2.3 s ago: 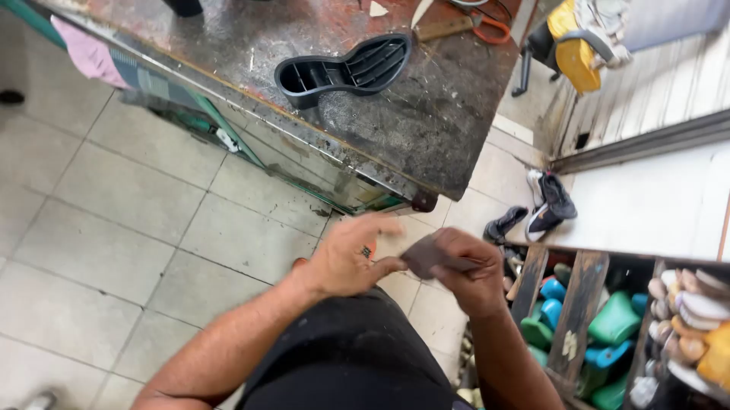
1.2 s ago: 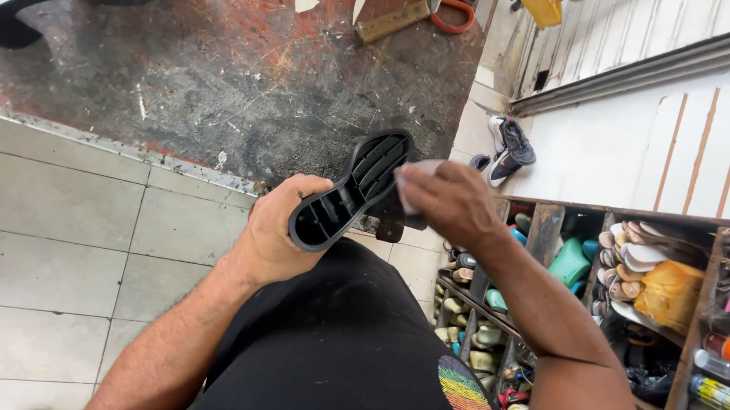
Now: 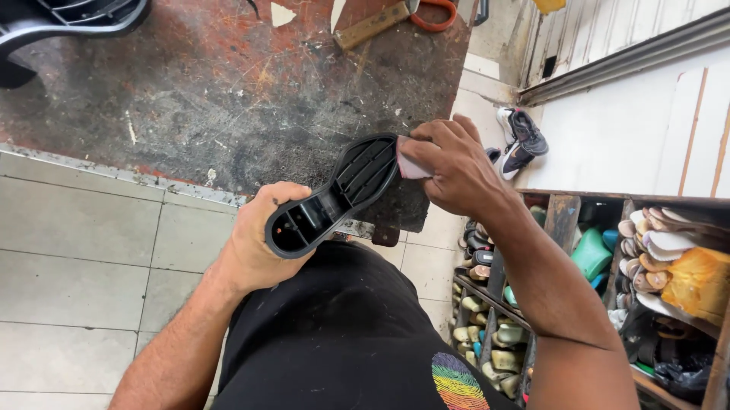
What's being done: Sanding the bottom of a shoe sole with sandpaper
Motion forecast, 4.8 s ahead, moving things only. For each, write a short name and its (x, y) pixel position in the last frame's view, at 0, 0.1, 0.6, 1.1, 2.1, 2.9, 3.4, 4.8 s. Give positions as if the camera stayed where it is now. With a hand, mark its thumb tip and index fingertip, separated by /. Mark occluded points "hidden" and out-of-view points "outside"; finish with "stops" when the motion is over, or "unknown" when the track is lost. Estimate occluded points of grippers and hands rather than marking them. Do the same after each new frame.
black heeled shoe sole: (335, 197) (337, 193) (330, 195) (327, 189) (323, 188) (329, 198) (333, 209) (364, 168)
folded piece of sandpaper: (411, 161) (405, 172) (402, 153) (388, 148) (400, 146) (391, 176) (360, 229) (387, 211)
left hand: (311, 232)/(301, 188) (316, 233)/(305, 189) (318, 230)/(309, 183) (312, 225)/(306, 176) (295, 216)/(294, 169) (312, 240)/(302, 197) (319, 252)/(298, 219) (345, 211)/(348, 170)
right hand: (423, 165)/(403, 148) (416, 177)/(396, 169) (422, 164)/(394, 154) (407, 157)/(385, 145) (415, 147)/(388, 145) (407, 197)/(381, 175) (356, 231)/(346, 219) (387, 228)/(376, 189)

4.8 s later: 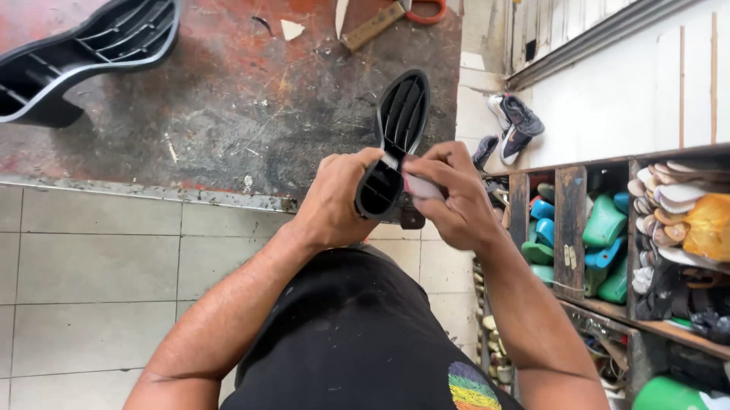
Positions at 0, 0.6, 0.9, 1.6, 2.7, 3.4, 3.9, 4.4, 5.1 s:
black heeled shoe sole: (394, 148) (400, 144) (399, 144) (399, 121) (384, 133) (375, 162) (373, 162) (371, 175) (363, 171)
folded piece of sandpaper: (421, 183) (416, 199) (412, 201) (497, 212) (450, 166) (447, 196) (508, 195) (441, 185) (405, 177)
left hand: (381, 190)/(381, 150) (386, 202)/(392, 166) (381, 199)/(392, 164) (401, 222)/(394, 136) (418, 188)/(422, 132) (426, 195)/(401, 146) (419, 197)/(395, 144) (385, 188)/(384, 156) (386, 186)/(382, 156)
right hand: (422, 199)/(408, 165) (406, 210)/(400, 188) (401, 206)/(401, 184) (482, 229)/(491, 188) (442, 194)/(440, 161) (447, 215)/(450, 189) (490, 217)/(499, 187) (431, 195)/(435, 174) (399, 199)/(404, 172)

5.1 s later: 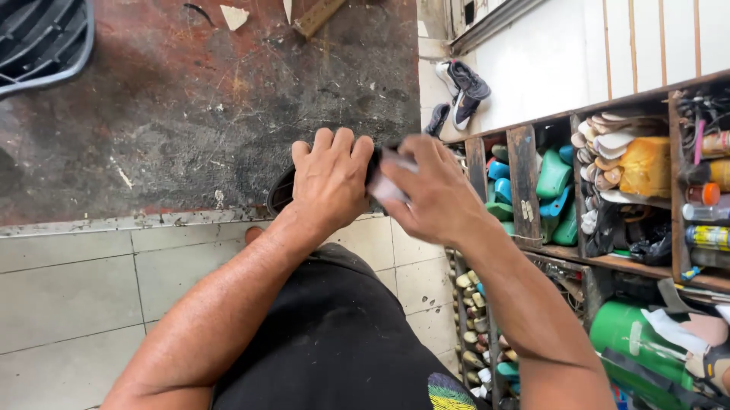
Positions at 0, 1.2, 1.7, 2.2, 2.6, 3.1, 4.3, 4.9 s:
black heeled shoe sole: (342, 174) (351, 177) (363, 148) (394, 173) (385, 172) (381, 164) (383, 166) (373, 155)
folded piece of sandpaper: (390, 179) (460, 168) (467, 153) (434, 127) (427, 148) (411, 159) (427, 191) (390, 163)
left hand: (367, 186)/(358, 156) (362, 181)/(365, 146) (387, 171)/(352, 130) (426, 82)/(423, 68) (429, 70)/(420, 108) (419, 71)/(415, 91) (423, 67)/(417, 87) (409, 64)/(395, 88)
right hand: (388, 201)/(388, 173) (448, 189)/(446, 167) (457, 174)/(459, 135) (422, 157)/(420, 116) (425, 136)/(432, 118) (415, 132)/(428, 131) (431, 167)/(437, 164) (391, 149)/(403, 151)

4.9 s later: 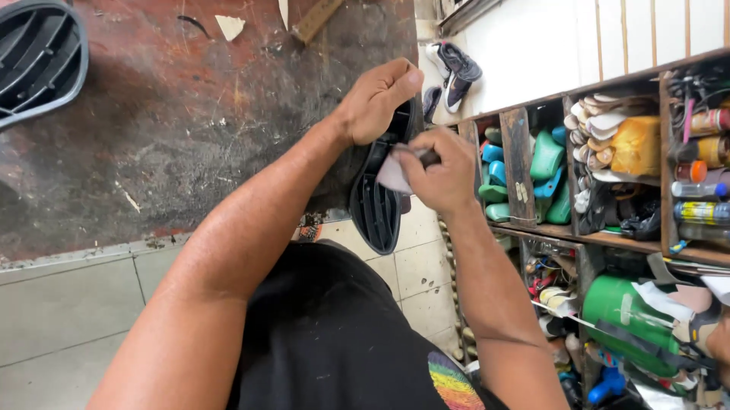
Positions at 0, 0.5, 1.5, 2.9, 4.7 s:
black heeled shoe sole: (382, 169) (383, 175) (389, 149) stops
folded piece of sandpaper: (397, 172) (426, 240) (396, 195) (398, 216) (383, 203)
left hand: (416, 79)/(401, 99) (424, 85)/(403, 101) (444, 65)/(419, 85) (441, 70)/(419, 88) (443, 64)/(427, 84)
right hand: (397, 158)/(410, 160) (411, 216)/(416, 217) (397, 166)/(406, 178) (395, 191)/(406, 199) (377, 189)/(391, 198)

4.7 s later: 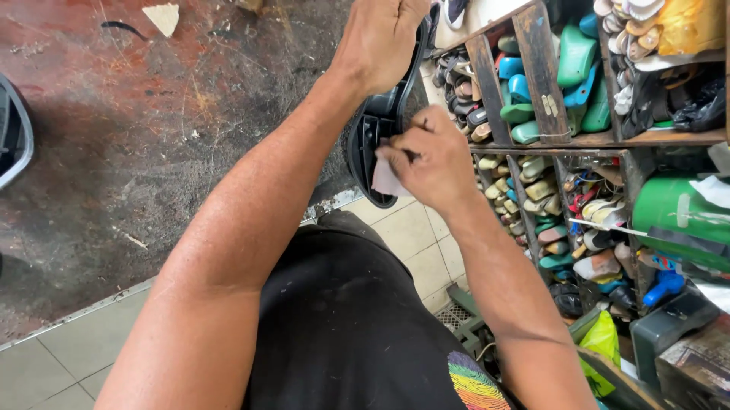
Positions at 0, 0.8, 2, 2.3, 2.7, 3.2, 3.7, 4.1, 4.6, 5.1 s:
black heeled shoe sole: (384, 114) (384, 102) (386, 112) (388, 107) (386, 104) (390, 99) (378, 146) (377, 153) (377, 149) (376, 158)
folded piece of sandpaper: (389, 173) (369, 178) (420, 53) (426, 46) (401, 151) (452, 240) (483, 171) (409, 112) (398, 158) (374, 234)
left hand: outside/(412, 16) outside/(399, 13) outside outside/(412, 1) outside outside (331, 179)/(305, 131) (355, 194)/(342, 155) (351, 190)/(340, 162) (351, 190)/(340, 165)
right hand: (379, 159)/(397, 166) (371, 153)/(384, 158) (429, 21)/(437, 30) (422, 17)/(420, 22) (402, 116)/(413, 127) (433, 226)/(438, 219) (464, 176)/(479, 153) (425, 130)/(411, 124) (404, 155)/(386, 148) (402, 208)/(361, 223)

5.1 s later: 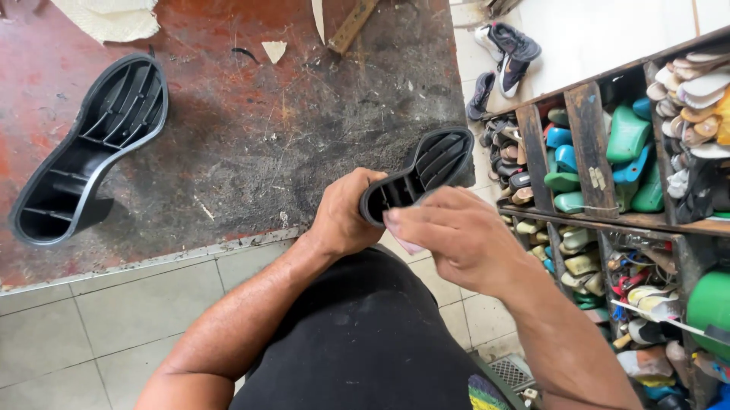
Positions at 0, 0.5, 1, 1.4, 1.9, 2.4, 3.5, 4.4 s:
black heeled shoe sole: (415, 179) (415, 172) (417, 170) (413, 178) (413, 173) (418, 168) (377, 135) (356, 168)
folded piece of sandpaper: (403, 231) (415, 184) (457, 186) (475, 141) hidden hidden (515, 210) (410, 131)
left hand: (388, 204)/(383, 180) (388, 207)/(384, 180) (388, 204)/(381, 178) (386, 208)/(381, 180) (389, 207)/(383, 179) (388, 204)/(381, 183) (343, 142)/(341, 121) (327, 197)/(290, 175)
right hand: (431, 215)/(394, 219) (449, 188)/(415, 199) (488, 183)/(457, 182) (491, 167)/(465, 162) (457, 159)/(432, 150) (396, 205)/(378, 203) (520, 200)/(528, 187) (408, 128)/(404, 122)

